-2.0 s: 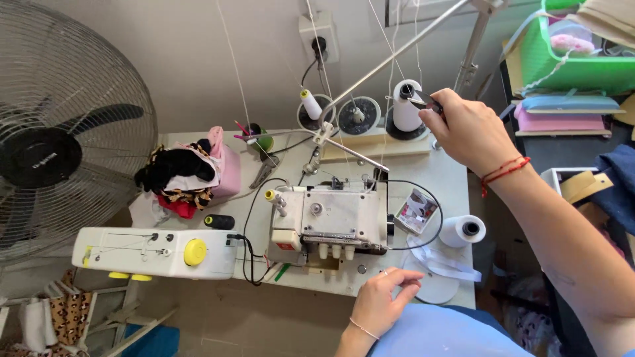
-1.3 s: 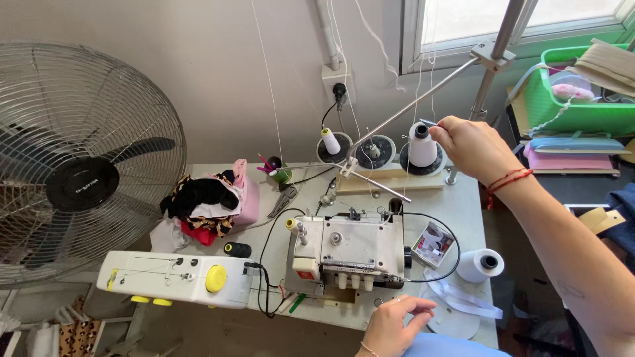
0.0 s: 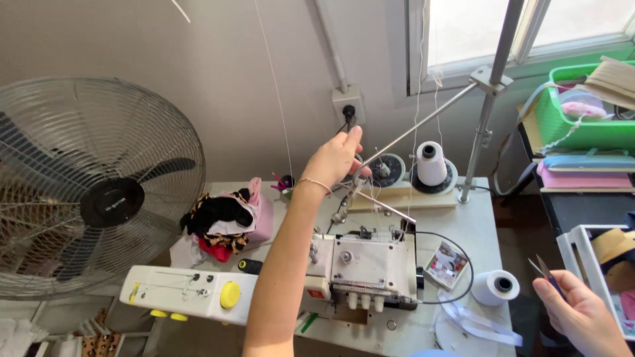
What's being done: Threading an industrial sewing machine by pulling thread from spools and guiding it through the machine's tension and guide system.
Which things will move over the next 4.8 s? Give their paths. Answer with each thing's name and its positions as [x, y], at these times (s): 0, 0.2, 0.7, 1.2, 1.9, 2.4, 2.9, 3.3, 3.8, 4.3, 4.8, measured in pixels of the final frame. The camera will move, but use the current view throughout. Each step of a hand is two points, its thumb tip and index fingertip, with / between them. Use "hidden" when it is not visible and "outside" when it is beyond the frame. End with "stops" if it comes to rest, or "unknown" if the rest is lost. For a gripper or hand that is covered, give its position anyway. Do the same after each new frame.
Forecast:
black thread snips: [547, 274] [549, 272] [540, 274] [539, 279] [424, 199] [325, 157] [318, 191] [340, 308] outside outside outside
tangled white thread piece: [381, 169] [381, 167] [379, 164] [380, 170] [320, 147] [251, 185] [78, 246] outside outside outside outside
white thread strand: hidden hidden hidden hidden [339, 171] [296, 191] [226, 231] [220, 323] outside outside outside
left hand: [357, 130]/[360, 154] [374, 134]/[375, 138] [349, 101]/[345, 109] [380, 131]/[378, 129] [273, 81]/[274, 73] [149, 134]/[148, 119] outside outside outside outside outside
right hand: [538, 281]/[535, 287] [541, 282]/[540, 283] [532, 283]/[527, 289] [530, 288]/[525, 292] [409, 219]/[407, 206] [303, 176]/[311, 155] [325, 206]/[310, 193] [350, 314]/[330, 319] outside outside outside

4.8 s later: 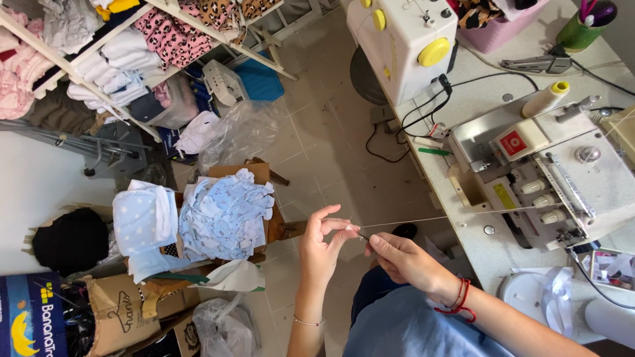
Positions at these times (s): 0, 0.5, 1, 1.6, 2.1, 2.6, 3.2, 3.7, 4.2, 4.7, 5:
black thread snips: [364, 237] [378, 236] [388, 228] [456, 241] [488, 259] stops
tangled white thread piece: [350, 225] [367, 231] [375, 222] [375, 210] [505, 205] outside outside outside hidden hidden hidden
white thread strand: [417, 220] [433, 224] [435, 209] hidden hidden hidden hidden hidden hidden hidden hidden
left hand: [353, 227]/[339, 209] [364, 231]/[356, 213] [376, 224]/[374, 219] [374, 216]/[369, 215] [499, 226]/[500, 224] outside outside outside outside outside outside
right hand: [374, 236]/[367, 258] [387, 234]/[380, 258] [400, 225]/[396, 250] [469, 261]/[464, 252] [487, 271]/[499, 262] outside outside outside outside outside outside

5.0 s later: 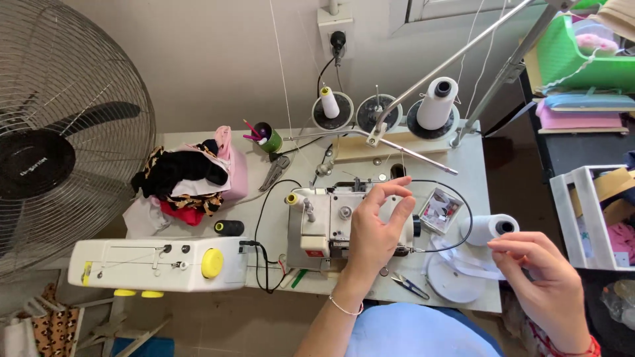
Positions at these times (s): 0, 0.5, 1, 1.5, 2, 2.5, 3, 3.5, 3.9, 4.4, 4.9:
white thread strand: hidden hidden hidden hidden [385, 202] [380, 197] [453, 112] outside hidden hidden hidden
left hand: [411, 199]/[408, 197] [375, 231]/[373, 228] [370, 244]/[367, 243] [339, 237]/[337, 234] [373, 222]/[371, 219] [345, 226]/[348, 223] [432, 104]/[440, 97] unknown
right hand: [498, 256]/[491, 248] [473, 180]/[465, 177] [419, 245]/[416, 229] [426, 250]/[424, 248] [444, 243]/[437, 231] [468, 243]/[459, 232] [467, 162]/[488, 36] outside unknown

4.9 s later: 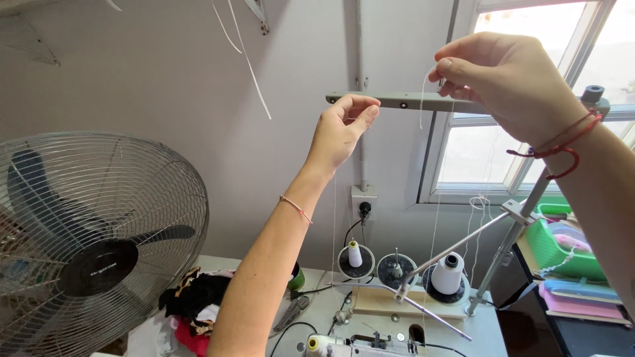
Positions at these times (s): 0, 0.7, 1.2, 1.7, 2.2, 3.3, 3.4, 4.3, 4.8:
white thread strand: [424, 87] [449, 78] [435, 118] [427, 119] [425, 153] [404, 112] stops
left hand: [375, 108]/[379, 108] [385, 125]/[389, 124] [429, 120]/[432, 108] [419, 136]/[418, 111] [419, 149]/[417, 148] [396, 111]/[402, 111] [398, 111]/[403, 108] [406, 108]/[414, 109] [410, 109]/[415, 110]
right hand: [442, 64]/[435, 63] [457, 64]/[454, 55] [444, 102]/[436, 96] [435, 118]/[429, 107] [408, 170]/[412, 119] [405, 107]/[406, 113] stops

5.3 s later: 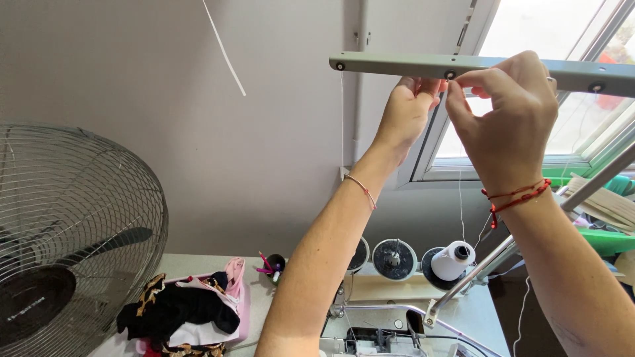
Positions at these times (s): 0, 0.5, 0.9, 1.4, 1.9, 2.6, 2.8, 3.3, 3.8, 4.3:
left hand: [437, 82]/[444, 79] [446, 81]/[452, 74] [446, 76]/[456, 68] [447, 79]/[454, 72] [445, 80]/[453, 74] [437, 86]/[443, 83] [439, 84]/[446, 74] [442, 79]/[453, 77] [439, 80]/[450, 89] [426, 99]/[435, 104]
right hand: [454, 78]/[460, 83] [455, 78]/[460, 81] [455, 80]/[459, 82] [455, 77]/[463, 83] [453, 77]/[455, 82] [450, 80]/[451, 88] [451, 80]/[451, 86] [444, 76]/[453, 86] [441, 79]/[455, 86] [454, 94]/[471, 94]

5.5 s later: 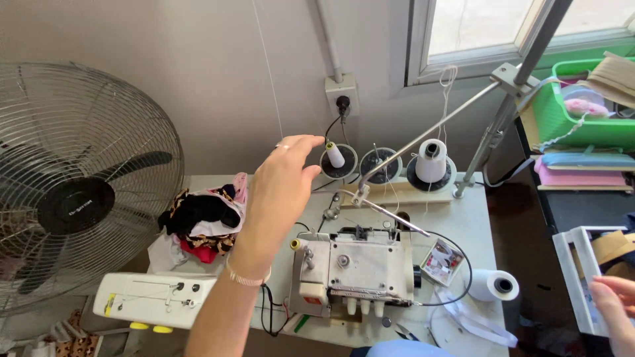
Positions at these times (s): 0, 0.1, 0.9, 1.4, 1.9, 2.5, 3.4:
large white thread cone: [493, 286] [493, 286] [568, 305] [623, 322] outside [427, 175] [376, 156]
left hand: [313, 171]/[321, 144] [329, 201]/[331, 193] [484, 354]/[463, 294] [481, 334]/[499, 338] outside [427, 281]/[434, 279] [402, 200]/[405, 196]
right hand: [596, 286]/[591, 279] [546, 293]/[556, 273] [634, 334]/[620, 310] outside [614, 317]/[625, 281] [445, 208]/[467, 177] [397, 158]/[374, 142]

